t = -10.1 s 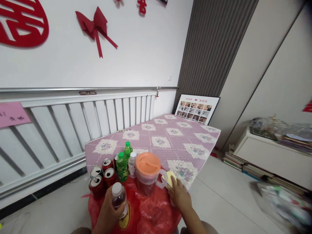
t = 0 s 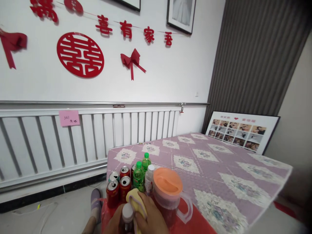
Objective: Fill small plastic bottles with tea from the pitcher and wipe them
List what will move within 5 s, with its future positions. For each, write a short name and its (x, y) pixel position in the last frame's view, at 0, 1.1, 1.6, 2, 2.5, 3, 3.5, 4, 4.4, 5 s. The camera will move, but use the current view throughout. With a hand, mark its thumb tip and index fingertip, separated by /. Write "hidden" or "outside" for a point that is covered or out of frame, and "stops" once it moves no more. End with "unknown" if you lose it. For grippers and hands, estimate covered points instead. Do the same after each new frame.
yellow cloth: (137, 204) hidden (139, 214) (138, 215) (138, 216) (138, 215) (140, 225) (139, 217) (135, 205) (140, 220)
left hand: outside/(132, 204) (125, 233)/(132, 205) outside/(133, 207) outside/(130, 204) (126, 227)/(129, 201) (122, 230)/(128, 203) (122, 229)/(128, 201) outside/(130, 203) outside/(132, 208) outside/(132, 208)

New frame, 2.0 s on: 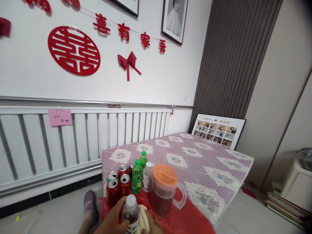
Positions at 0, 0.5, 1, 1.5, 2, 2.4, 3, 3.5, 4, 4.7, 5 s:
white-capped plastic bottle of tea: (131, 215) (130, 212) (129, 213) (129, 212) (131, 214) (133, 215) (132, 216) (133, 217) (132, 217) (131, 219) (132, 221)
yellow cloth: (141, 206) (141, 207) (141, 206) (142, 216) (142, 208) (138, 198) (143, 210) (145, 217) (143, 221) (143, 220) (143, 213)
left hand: (126, 225)/(133, 198) (131, 218)/(131, 196) (128, 221)/(130, 197) (128, 220)/(130, 196) (131, 225)/(132, 197) (129, 229)/(135, 201) (128, 230)/(135, 201) (132, 227)/(135, 200) (130, 226)/(131, 197) (127, 231)/(131, 202) (133, 230)/(131, 200)

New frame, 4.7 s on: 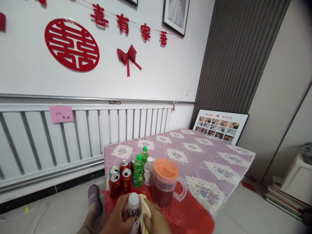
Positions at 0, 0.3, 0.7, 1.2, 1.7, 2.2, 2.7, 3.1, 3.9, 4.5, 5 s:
yellow cloth: (145, 211) (145, 205) (144, 203) (145, 205) (141, 197) (144, 214) (145, 213) (143, 204) (143, 205) (144, 206) (143, 214)
right hand: (146, 216)/(143, 198) (148, 210)/(144, 191) (146, 203)/(142, 188) (148, 209)/(145, 191) (141, 194)/(139, 179) (144, 212)/(137, 201) (146, 218)/(144, 200) (145, 205)/(142, 188) (139, 194)/(134, 181) (143, 200)/(140, 183) (143, 216)/(141, 198)

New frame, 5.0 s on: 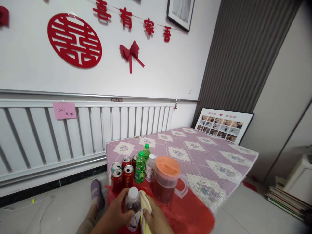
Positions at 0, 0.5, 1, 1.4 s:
yellow cloth: (145, 209) (145, 201) (146, 208) (147, 209)
right hand: (145, 211)/(143, 193) (144, 193)/(144, 179) (145, 208)/(143, 192) (147, 210)/(146, 193)

